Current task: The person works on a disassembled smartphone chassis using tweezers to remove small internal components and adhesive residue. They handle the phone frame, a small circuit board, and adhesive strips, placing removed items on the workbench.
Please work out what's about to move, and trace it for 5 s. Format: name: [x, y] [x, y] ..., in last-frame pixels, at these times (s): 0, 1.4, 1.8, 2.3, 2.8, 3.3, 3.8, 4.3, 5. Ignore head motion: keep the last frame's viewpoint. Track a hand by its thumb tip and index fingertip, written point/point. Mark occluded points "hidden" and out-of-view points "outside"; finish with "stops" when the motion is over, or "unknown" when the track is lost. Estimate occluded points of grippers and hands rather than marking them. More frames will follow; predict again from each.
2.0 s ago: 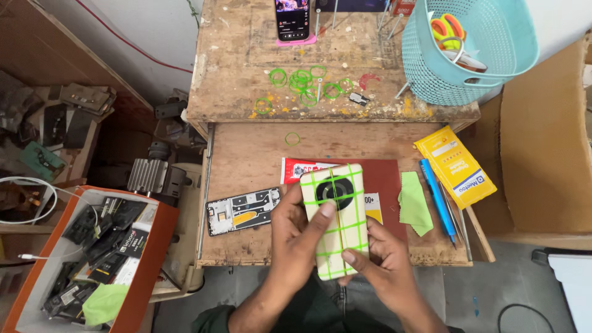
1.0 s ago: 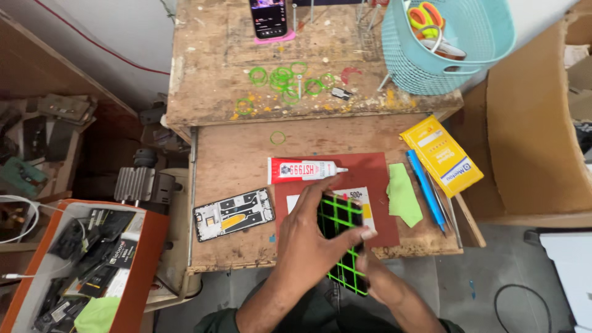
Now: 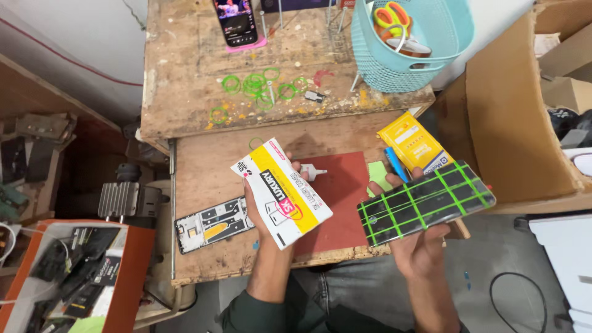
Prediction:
smartphone wrapped in green rubber bands: [426, 203] [373, 183] [340, 201] [328, 210] hidden hidden hidden hidden hidden
white and yellow SK Luxury pouch: [281, 192] [340, 202] [326, 207] [318, 210] [298, 199] [171, 70] [177, 67] [176, 76] [176, 76]
disassembled smartphone chassis: [216, 224] [216, 224] [216, 224] [216, 224] [216, 224] [216, 224] [216, 224] [220, 220] [270, 203]
red and white glue tube: [308, 172] [308, 172] [308, 172] [308, 172] [308, 172] [308, 172] [308, 172] [308, 172] [326, 139]
left hand: [241, 181]/[274, 152] [353, 244]/[329, 170] [353, 223]/[329, 165] [335, 256]/[322, 178] [295, 200]/[283, 188] [173, 53]/[165, 58] [198, 71]/[160, 40] [222, 229]/[213, 180] [270, 208]/[261, 186]
right hand: [449, 231]/[416, 172] [358, 220]/[371, 153] [336, 241]/[358, 142] [324, 241]/[324, 196] [368, 217]/[368, 185] [365, 259]/[356, 245] [369, 254]/[361, 242] [359, 237]/[354, 219] [335, 150]/[331, 130]

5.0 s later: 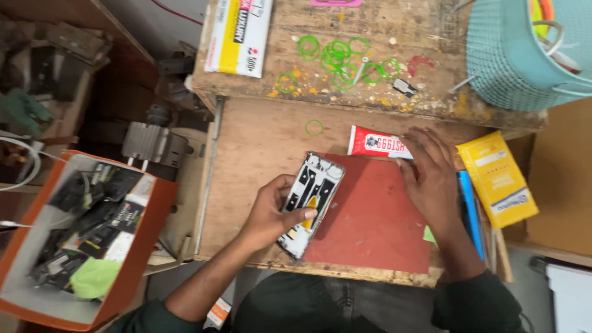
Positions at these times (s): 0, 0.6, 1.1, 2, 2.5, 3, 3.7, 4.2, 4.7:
disassembled smartphone chassis: [310, 204] [356, 215] [358, 227] [361, 226] [361, 230] [349, 229] stops
metal tweezers: [485, 234] [485, 234] [485, 234] [485, 234] [485, 234] [479, 226] [396, 260] stops
left hand: [316, 215]/[308, 186] [389, 219]/[374, 188] [399, 240]/[385, 204] [374, 239]/[370, 204] [363, 239]/[379, 210] [316, 263]/[322, 206] [314, 252]/[315, 205] stops
right hand: [398, 163]/[402, 139] [398, 278]/[391, 251] [410, 306]/[413, 276] [408, 289]/[409, 271] [474, 254]/[469, 245] [488, 249]/[492, 248] [378, 253]/[385, 248] [372, 254]/[386, 255] [371, 255]/[385, 258]

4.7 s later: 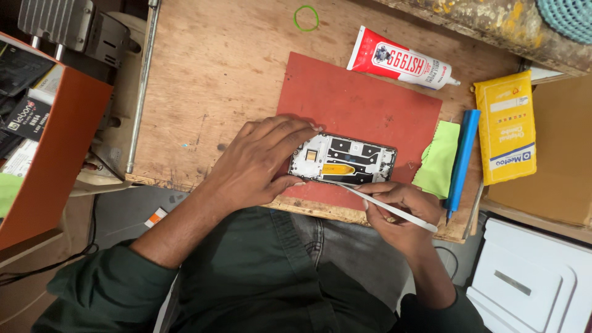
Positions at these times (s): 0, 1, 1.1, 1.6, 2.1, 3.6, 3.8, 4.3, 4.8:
disassembled smartphone chassis: [342, 161] [347, 163] [349, 165] [350, 165] [348, 165] [349, 167] [349, 167] [348, 169] [345, 186]
metal tweezers: [388, 207] [409, 200] [423, 202] [424, 190] [427, 207] [387, 184] [376, 183] [407, 184] [417, 174]
left hand: [300, 185]/[313, 129] [305, 189]/[313, 138] [305, 188]/[311, 144] [305, 189]/[310, 152] [306, 184]/[311, 151] [302, 198]/[312, 150] [302, 198]/[312, 149] [305, 195]/[312, 159] [323, 154]/[321, 154]
right hand: [366, 197]/[382, 203] [383, 197]/[400, 179] [391, 198]/[409, 181] [388, 184]/[401, 180] [393, 196]/[397, 194] [364, 194]/[367, 190] [358, 194]/[361, 188] [383, 189]/[387, 182] [397, 201]/[402, 192]

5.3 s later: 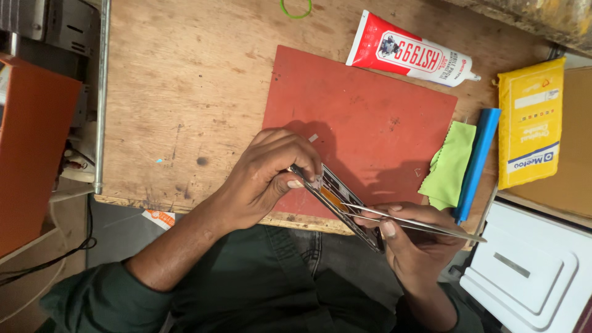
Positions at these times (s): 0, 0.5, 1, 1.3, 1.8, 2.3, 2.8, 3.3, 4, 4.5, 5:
disassembled smartphone chassis: [339, 203] [337, 204] [336, 201] [337, 202] [342, 200] [330, 197] [366, 208] [358, 204] [349, 190] stops
metal tweezers: [414, 223] [404, 247] [371, 253] [398, 253] [385, 261] [331, 213] [496, 168] hidden outside outside hidden
left hand: [300, 186]/[306, 177] [304, 187]/[307, 179] [307, 186]/[311, 179] [305, 187]/[309, 180] [309, 188]/[311, 180] [313, 195]/[313, 187] [323, 184]/[320, 174] [320, 186]/[318, 179] [317, 179]/[320, 173] stops
right hand: [389, 222]/[398, 211] [373, 238]/[383, 231] [366, 254]/[370, 241] [380, 244]/[384, 233] [376, 249]/[375, 244] [345, 229]/[340, 207] [469, 159]/[483, 139] unknown

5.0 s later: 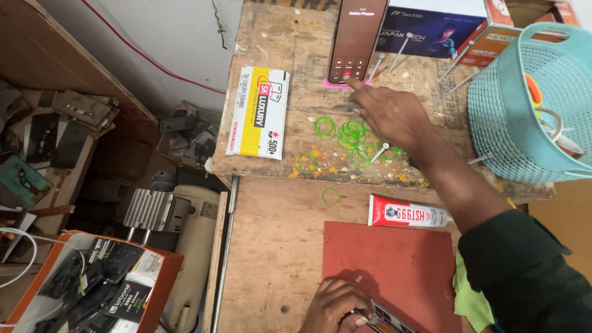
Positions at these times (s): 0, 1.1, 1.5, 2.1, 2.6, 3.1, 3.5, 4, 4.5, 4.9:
disassembled smartphone chassis: [389, 322] outside outside stops
left hand: [366, 319]/[364, 312] outside/[362, 328] [361, 328]/[361, 327] outside/[363, 332] outside/[363, 332] outside/[363, 331] outside/[363, 331] stops
right hand: [361, 113]/[356, 102] outside outside outside outside outside outside outside outside outside

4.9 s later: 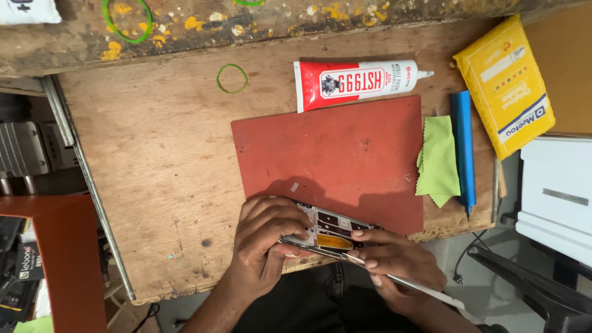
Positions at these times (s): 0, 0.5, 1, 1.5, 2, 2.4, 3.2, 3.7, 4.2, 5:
metal tweezers: [405, 282] [405, 271] [410, 273] [399, 277] [392, 280] [408, 269] [414, 279] [417, 251] [369, 215] [370, 228]
left hand: [304, 243]/[301, 236] [300, 254]/[302, 237] [305, 245]/[302, 241] [304, 243]/[301, 235] [303, 246]/[299, 236] [306, 248]/[301, 236] [307, 255]/[305, 238] [306, 262]/[303, 242] [304, 263]/[306, 244] [310, 265]/[305, 244]
right hand: [368, 266]/[369, 262] [374, 263]/[379, 259] [364, 264]/[369, 259] [363, 267]/[370, 264] [370, 276]/[368, 267] [376, 266]/[377, 257] [360, 265]/[362, 251] [365, 257]/[369, 234] [339, 241]/[338, 216] [333, 252]/[336, 241]

